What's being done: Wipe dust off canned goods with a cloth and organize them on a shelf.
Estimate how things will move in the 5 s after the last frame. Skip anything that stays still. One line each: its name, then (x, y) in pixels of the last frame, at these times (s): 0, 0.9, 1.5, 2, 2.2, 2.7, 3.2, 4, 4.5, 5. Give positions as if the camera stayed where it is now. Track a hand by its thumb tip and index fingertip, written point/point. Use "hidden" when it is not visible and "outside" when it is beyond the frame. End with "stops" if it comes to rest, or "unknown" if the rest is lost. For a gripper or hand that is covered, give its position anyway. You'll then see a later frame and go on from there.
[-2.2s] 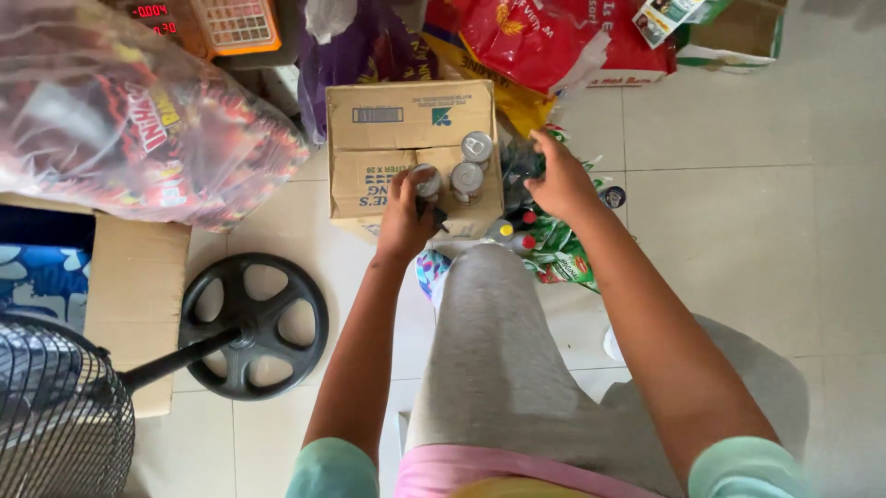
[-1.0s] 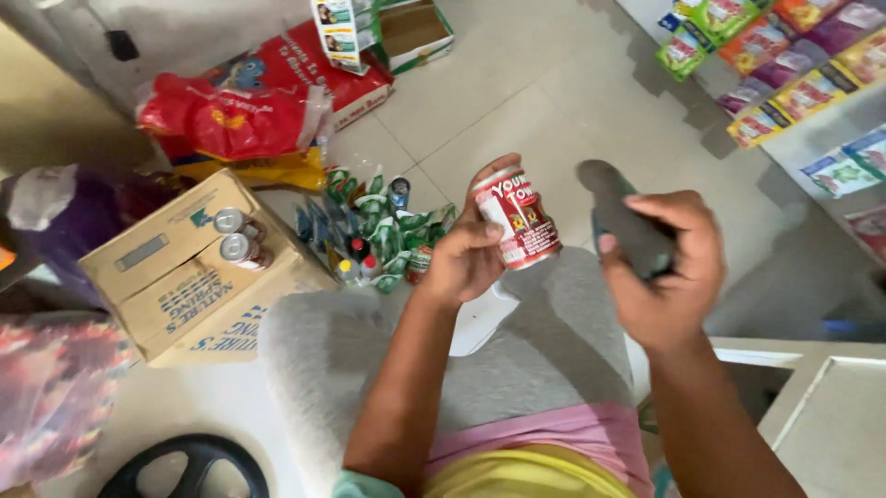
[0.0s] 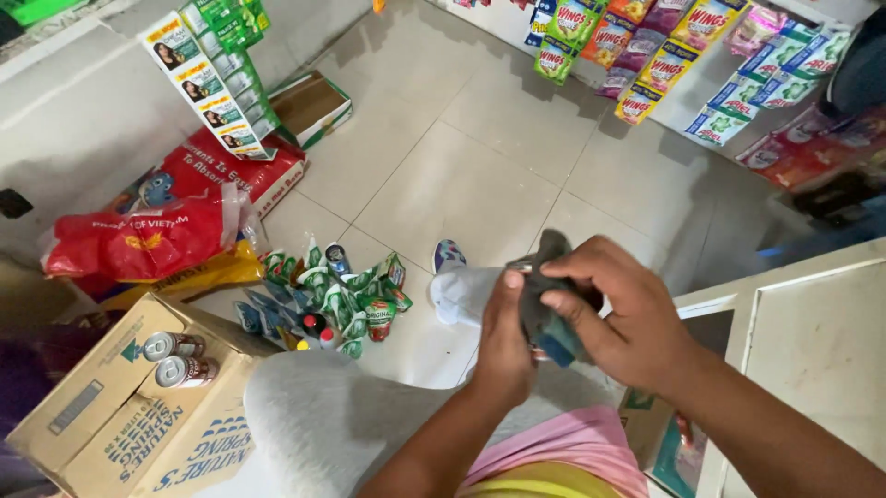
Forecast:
red Young's Town sardine can: (533, 304) (602, 320) (621, 317) (591, 333) (581, 336) (565, 347) (576, 329) (607, 332) (603, 353) (584, 323)
green, grey and blue cloth: (556, 300) (630, 334) (650, 337) (614, 325) (598, 345) (586, 348) (600, 318) (638, 347) (628, 361) (614, 362)
left hand: (502, 273)/(558, 275) (565, 271)/(627, 289) (643, 315)/(628, 280) (714, 433)/(697, 403) (714, 468)/(704, 448) (706, 480)/(698, 457) (720, 455)/(692, 423) (656, 389)/(636, 376) (584, 316)/(614, 322) (560, 292)/(594, 303)
right hand: (548, 308)/(543, 278) (635, 338)/(645, 324) (640, 317)/(657, 264) (614, 334)/(600, 301) (591, 339)/(583, 308) (575, 347)/(565, 321) (607, 331)/(582, 311) (642, 322)/(610, 303) (616, 352)/(647, 291) (607, 390)/(617, 360)

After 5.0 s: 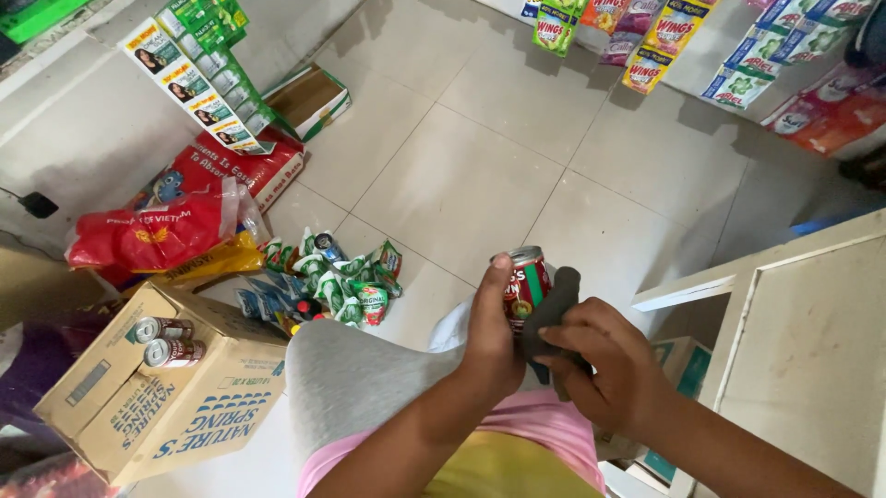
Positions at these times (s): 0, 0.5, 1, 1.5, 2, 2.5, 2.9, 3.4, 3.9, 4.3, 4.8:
red Young's Town sardine can: (527, 290) (539, 300) (535, 313) (553, 317) (557, 330) (561, 349) (562, 333) (550, 325) (578, 323) (577, 361) (579, 370)
green, grey and blue cloth: (554, 328) (564, 353) (559, 370) (563, 365) (566, 361) (582, 341) (570, 364) (564, 371) (590, 351) (603, 329) (597, 324)
left hand: (498, 262)/(540, 269) (506, 267)/(557, 281) (493, 271)/(547, 286) (522, 279)/(567, 295) (532, 292)/(580, 326) (533, 298)/(586, 318) (530, 297)/(574, 308) (524, 286)/(574, 312) (553, 276)/(626, 308) (556, 291)/(620, 310) (558, 298)/(608, 317)
right hand: (550, 355)/(553, 326) (556, 368)/(566, 343) (557, 386)/(562, 361) (560, 375)/(571, 353) (567, 361)/(577, 340) (581, 337)/(590, 321) (566, 385)/(575, 358) (560, 395)/(569, 372) (583, 369)/(597, 346) (589, 331)/(606, 318) (595, 322)/(608, 310)

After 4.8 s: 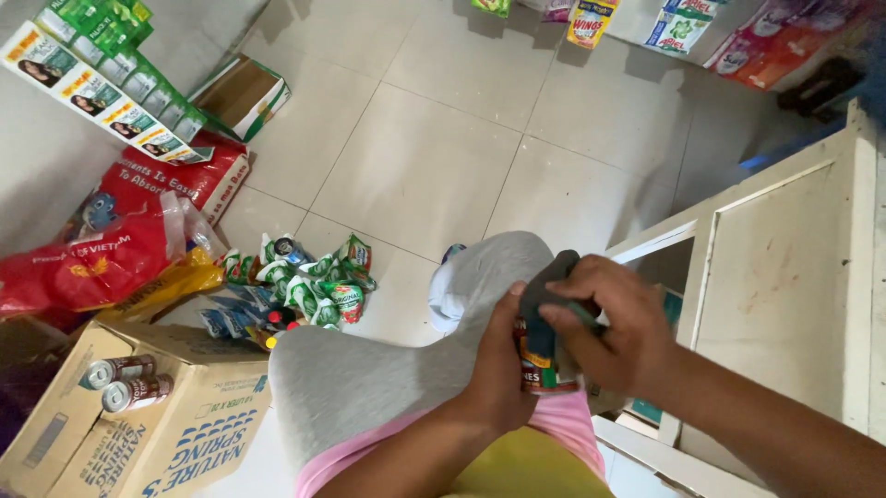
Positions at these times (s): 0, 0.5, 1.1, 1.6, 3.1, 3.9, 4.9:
red Young's Town sardine can: (544, 353) (559, 357) (550, 345) (530, 315) (534, 343) (489, 307) (521, 323)
green, grey and blue cloth: (552, 307) (566, 310) (552, 312) (540, 326) (543, 323) (531, 314) (546, 260)
left hand: (513, 284)/(566, 294) (522, 283)/(576, 292) (500, 280)/(559, 277) (484, 270)/(546, 278) (500, 285)/(554, 293) (490, 274)/(531, 279) (506, 290)/(535, 271)
right hand: (551, 305)/(561, 291) (566, 306)/(576, 289) (549, 309)/(557, 289) (540, 340)/(547, 320) (550, 328)/(555, 298) (523, 369)/(529, 307) (557, 302)/(555, 226)

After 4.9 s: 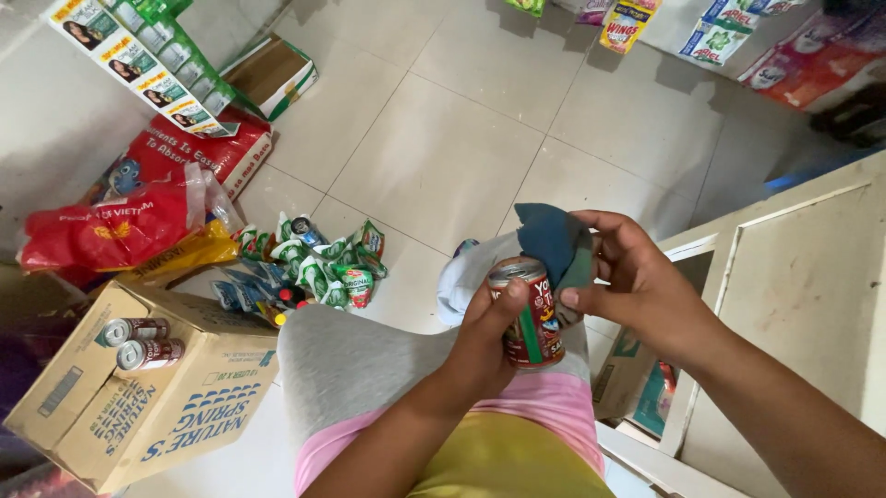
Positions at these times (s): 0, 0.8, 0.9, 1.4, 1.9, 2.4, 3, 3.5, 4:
red Young's Town sardine can: (527, 313) (542, 316) (552, 328) (529, 349) (504, 324) (495, 299) (498, 310) (502, 318) (525, 293)
green, grey and blue cloth: (556, 252) (576, 259) (580, 272) (618, 314) (597, 286) (585, 257) (561, 260) (566, 260) (530, 350)
left hand: (515, 278)/(544, 262) (565, 320)/(551, 268) (578, 335)/(571, 291) (532, 355)/(570, 342) (499, 297)/(543, 303) (484, 253)/(525, 266) (469, 281)/(532, 265) (485, 287)/(542, 274) (498, 254)/(538, 256)
right hand: (565, 295)/(568, 218) (613, 243)/(604, 190) (610, 255)/(592, 207) (619, 291)/(577, 249) (614, 285)/(596, 217) (608, 247)/(617, 192) (548, 311)/(560, 231) (565, 292)/(557, 228) (531, 387)/(509, 349)

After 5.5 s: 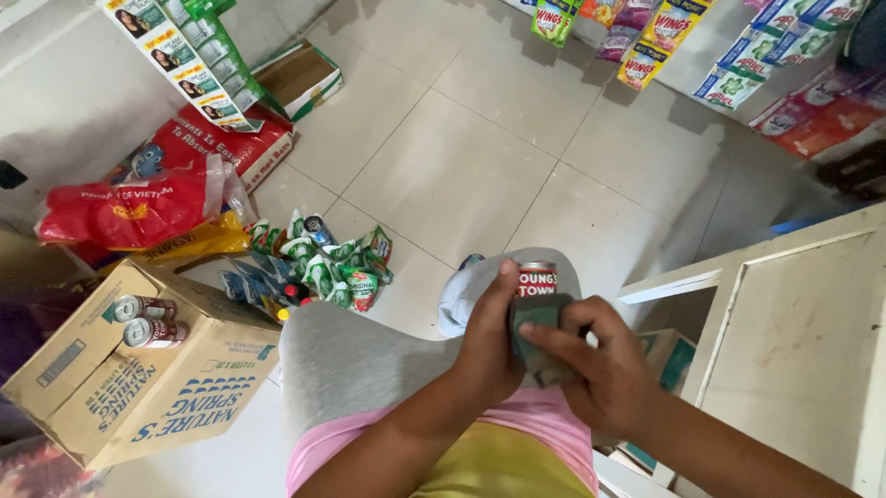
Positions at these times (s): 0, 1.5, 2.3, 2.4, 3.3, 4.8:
red Young's Town sardine can: (536, 304) (557, 330) (537, 306) (533, 308) (550, 317) (556, 307)
green, grey and blue cloth: (544, 339) (575, 314) (538, 383) (541, 376) (565, 325) (580, 327)
left hand: (498, 262)/(546, 275) (527, 270)/(575, 283) (513, 268)/(557, 287) (507, 262)/(551, 272) (527, 267)/(570, 286) (526, 272)/(568, 277)
right hand: (558, 363)/(530, 326) (603, 341)/(566, 303) (550, 406)/(522, 373) (549, 404)/(523, 376) (585, 355)/(559, 317) (579, 357)/(565, 322)

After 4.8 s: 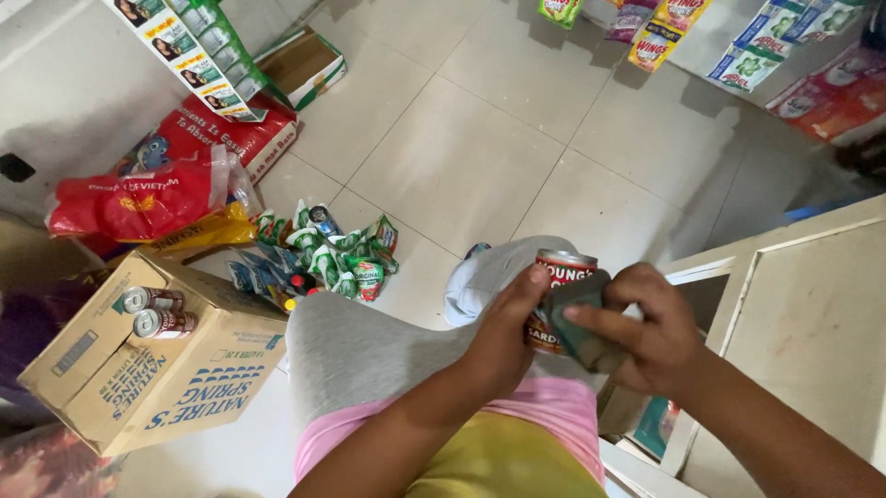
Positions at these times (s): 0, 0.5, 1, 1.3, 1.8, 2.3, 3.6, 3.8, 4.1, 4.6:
red Young's Town sardine can: (559, 299) (550, 298) (544, 300) (549, 320) (556, 321) (551, 314) (556, 305) (553, 297) (551, 309) (539, 294)
green, grey and blue cloth: (584, 320) (559, 337) (556, 364) (583, 318) (587, 305) (585, 325) (594, 295) (552, 350) (577, 321) (547, 362)
left hand: (530, 263)/(572, 268) (523, 258)/(575, 278) (515, 262)/(565, 285) (523, 260)/(578, 282) (538, 265)/(582, 284) (525, 261)/(565, 278) (531, 260)/(573, 256) (523, 262)/(556, 263) (528, 261)/(564, 267) (507, 256)/(548, 271)
right hand: (582, 349)/(569, 315) (577, 354)/(548, 324) (559, 390)/(536, 351) (595, 347)/(572, 306) (608, 332)/(575, 291) (596, 353)/(570, 309) (611, 328)/(585, 279) (576, 372)/(546, 320) (603, 346)/(568, 302) (565, 389)/(535, 340)

